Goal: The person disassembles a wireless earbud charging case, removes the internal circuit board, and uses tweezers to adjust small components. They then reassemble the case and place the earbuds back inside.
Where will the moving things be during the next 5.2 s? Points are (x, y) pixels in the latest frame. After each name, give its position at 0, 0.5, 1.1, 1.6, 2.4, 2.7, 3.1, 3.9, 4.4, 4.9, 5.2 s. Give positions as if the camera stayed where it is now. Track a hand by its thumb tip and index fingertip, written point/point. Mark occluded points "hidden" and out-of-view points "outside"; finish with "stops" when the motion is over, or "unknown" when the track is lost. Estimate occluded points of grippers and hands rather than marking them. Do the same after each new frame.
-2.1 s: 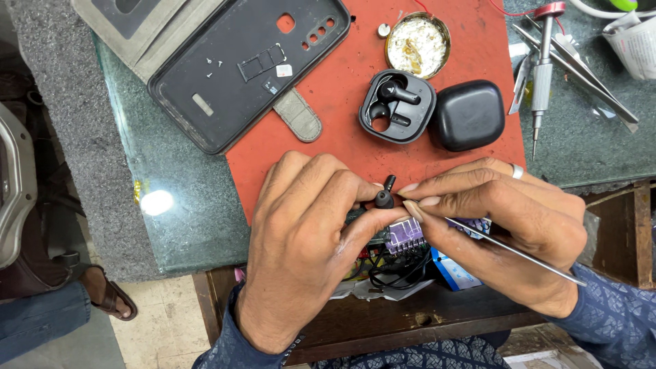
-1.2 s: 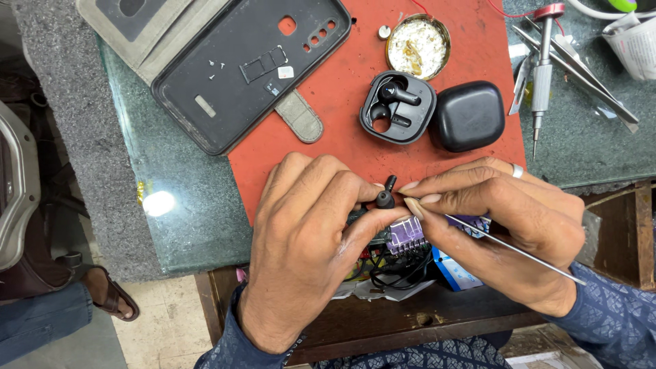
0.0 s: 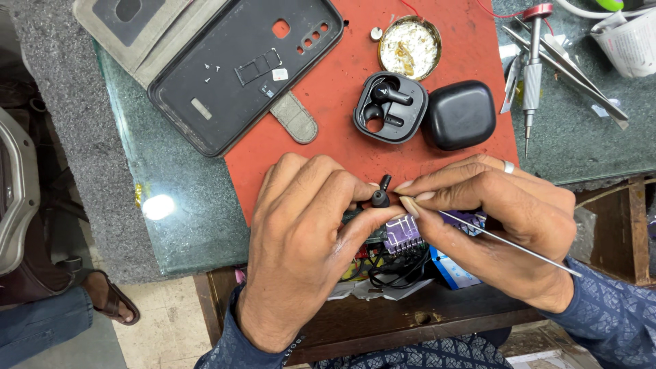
light silver tweezers: (487, 234) (485, 237) (486, 237) (487, 235) (488, 235) (490, 234) (489, 234) (489, 233) (492, 235) (637, 193) (585, 49)
left hand: (394, 216)/(361, 200) (394, 217)/(363, 200) (394, 215)/(364, 202) (394, 215)/(364, 201) (394, 214)/(363, 200) (394, 215)/(363, 200) (396, 215)/(363, 202) (395, 215)/(362, 202) (395, 215)/(364, 201) (391, 212)/(374, 187) (384, 211)/(384, 188)
right hand: (412, 210)/(429, 200) (411, 212)/(430, 201) (413, 215)/(430, 203) (411, 213)/(429, 201) (412, 212)/(429, 200) (415, 213)/(432, 198) (412, 212)/(430, 198) (413, 207)/(430, 196) (414, 210)/(432, 199) (514, 160)/(541, 156) (582, 96)/(626, 58)

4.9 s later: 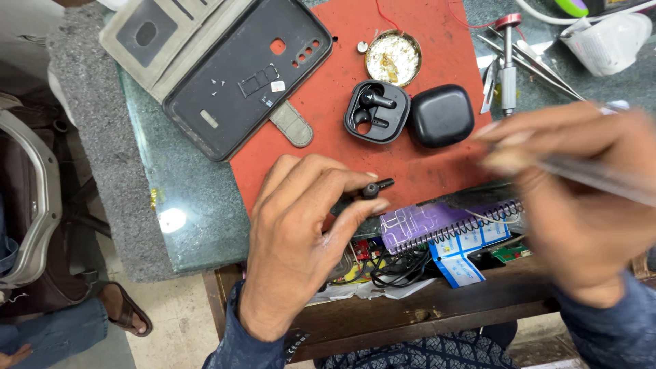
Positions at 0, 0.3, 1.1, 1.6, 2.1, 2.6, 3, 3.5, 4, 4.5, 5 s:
black earbud: (375, 189) (372, 188) (405, 144) (385, 136) (367, 121) (376, 123) (376, 123) hidden hidden hidden hidden
black earbud tray with circuit board: (376, 112) (376, 112) (376, 112) (376, 112) (371, 112) (376, 112) (378, 110) (380, 124) (390, 127) (409, 80) (376, 116)
light silver tweezers: (589, 174) (536, 49) (554, 83) stops
left hand: (380, 206)/(363, 182) (373, 204)/(370, 181) (397, 158)/(400, 148) (391, 146)/(391, 125) (319, 154)/(328, 111) (340, 143)/(340, 102) (373, 130)/(354, 78) (395, 156)/(386, 97) (408, 166)/(413, 97) (417, 138)/(383, 54) (385, 152)/(376, 62)
right hand: (491, 153)/(513, 149) (549, 94)/(584, 58) (431, 172)/(429, 138) (416, 154)/(421, 127) (392, 142)/(389, 131) (382, 161)/(401, 81) (393, 155)/(407, 92) (403, 165)/(413, 98) (420, 162)/(422, 114) (432, 120)/(454, 89) (409, 155)/(410, 120)

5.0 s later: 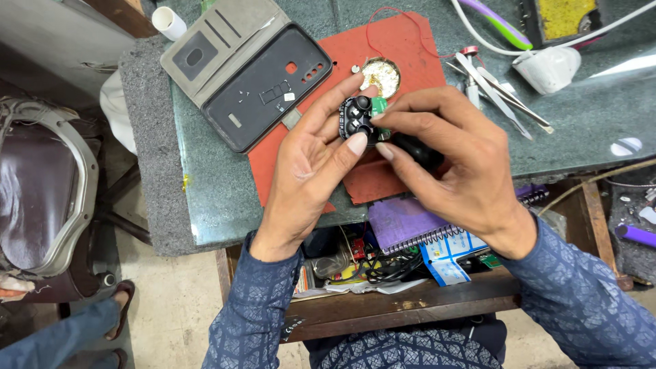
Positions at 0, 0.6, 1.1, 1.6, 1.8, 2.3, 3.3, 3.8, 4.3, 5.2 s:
black earbud tray with circuit board: (361, 120) (365, 123) (365, 126) (365, 131) (364, 130) (366, 132) (361, 130) (383, 118) (378, 128) (368, 135)
left hand: (362, 141)/(358, 78) (362, 148)/(361, 85) (369, 155)/(365, 101) (370, 160)/(366, 102) (368, 161)/(365, 101) (369, 165)/(365, 103) (368, 159)/(357, 99) (373, 156)/(360, 96) (381, 157)/(365, 100) (376, 156)/(361, 117)
right hand: (381, 145)/(378, 116) (388, 152)/(398, 114) (381, 150)/(394, 102) (384, 155)/(393, 108) (382, 154)/(390, 108) (380, 154)/(394, 111) (374, 159)/(375, 132) (405, 143)/(408, 126) (403, 142)/(395, 129) (401, 145)/(397, 129)

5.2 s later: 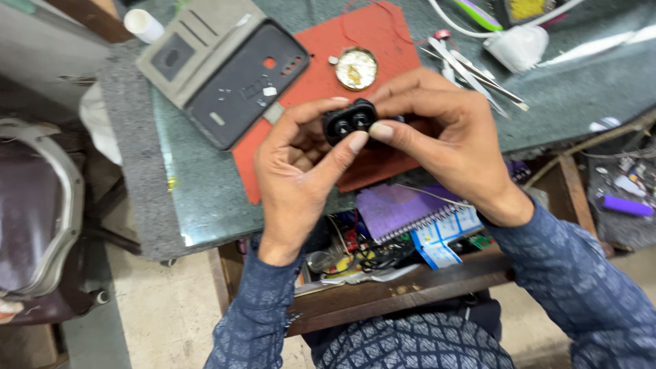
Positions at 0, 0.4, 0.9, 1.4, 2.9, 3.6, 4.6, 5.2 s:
black earbud tray with circuit board: (350, 121) (346, 126) (345, 124) (320, 112) (380, 148) (405, 173) (375, 167) (375, 166)
dark steel tweezers: (489, 84) (489, 84) (489, 84) (489, 84) (489, 84) (489, 84) (478, 74) (471, 105)
black-tipped charging cable: hidden hidden hidden (387, 186) (427, 178) hidden (430, 187) (425, 187)
left hand: (358, 141)/(342, 103) (356, 141)/(339, 97) (355, 138)/(340, 96) (326, 128)/(316, 91) (368, 176)/(366, 168) (392, 194)/(400, 185) (362, 184)/(376, 193) (361, 180)/(371, 198)
right hand: (382, 128)/(378, 113) (484, 215)/(468, 206) (477, 242)/(462, 234) (406, 205)/(389, 171) (372, 185)/(385, 127) (425, 192)/(399, 140) (498, 86)/(504, 71) (493, 90)/(493, 84)

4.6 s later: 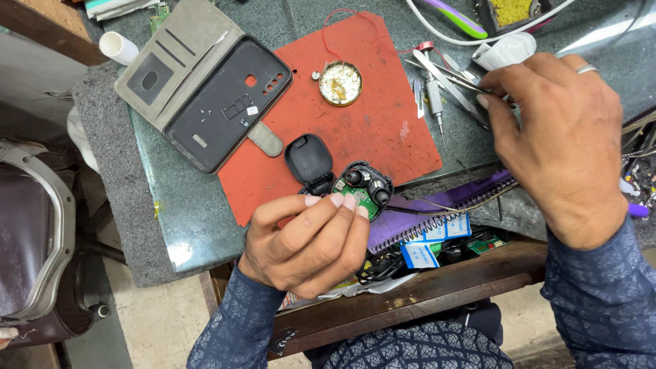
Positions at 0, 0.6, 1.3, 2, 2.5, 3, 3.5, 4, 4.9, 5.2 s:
dark steel tweezers: (466, 84) (457, 119) (476, 133) (446, 153) (444, 154) (442, 153) (445, 158) (448, 155) (459, 176) (456, 170)
black-tipped charging cable: (420, 209) (415, 210) (407, 205) hidden hidden hidden hidden hidden hidden hidden
right hand: (487, 99)/(492, 83) (480, 109)/(480, 101) (435, 160)/(446, 139) (402, 176)/(414, 164) (397, 177)/(407, 157) (394, 175)/(412, 160) (396, 179)/(406, 164) (399, 176)/(409, 160) (399, 196)/(411, 172) (401, 195)/(410, 170)

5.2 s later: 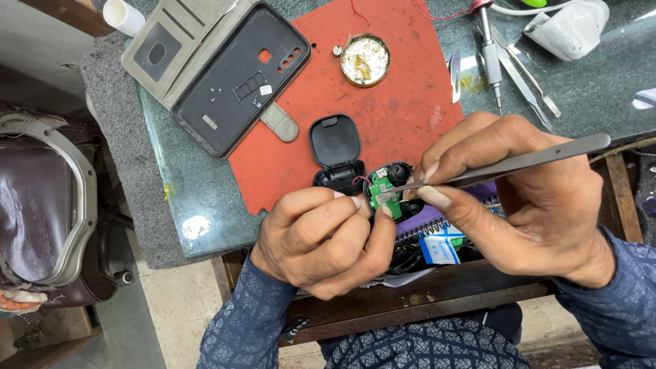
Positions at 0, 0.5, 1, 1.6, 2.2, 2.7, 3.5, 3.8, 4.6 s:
black earbud tray with circuit board: (392, 191) (392, 192) (390, 192) (391, 193) (390, 194) (391, 196) (393, 196) (396, 199) (300, 164)
dark steel tweezers: (499, 168) (485, 150) (482, 143) (477, 137) (472, 125) (471, 124) (458, 115) (438, 117) (336, 67)
black-tipped charging cable: hidden hidden hidden hidden hidden hidden hidden (444, 224) (397, 286)
left hand: (372, 213)/(391, 221) (372, 214)/(392, 220) (371, 217)/(389, 220) (376, 215)/(392, 218) (372, 216)/(388, 219) (370, 212)/(386, 215) (372, 205)/(383, 210) (370, 207)/(375, 200) (313, 170)/(276, 167)
right hand: (431, 194)/(445, 166) (426, 180)/(437, 156) (426, 177)/(437, 151) (422, 178)/(427, 154) (425, 168)/(427, 151) (422, 167)/(426, 149) (416, 160)/(422, 144) (407, 148)/(410, 141) (323, 67)/(333, 77)

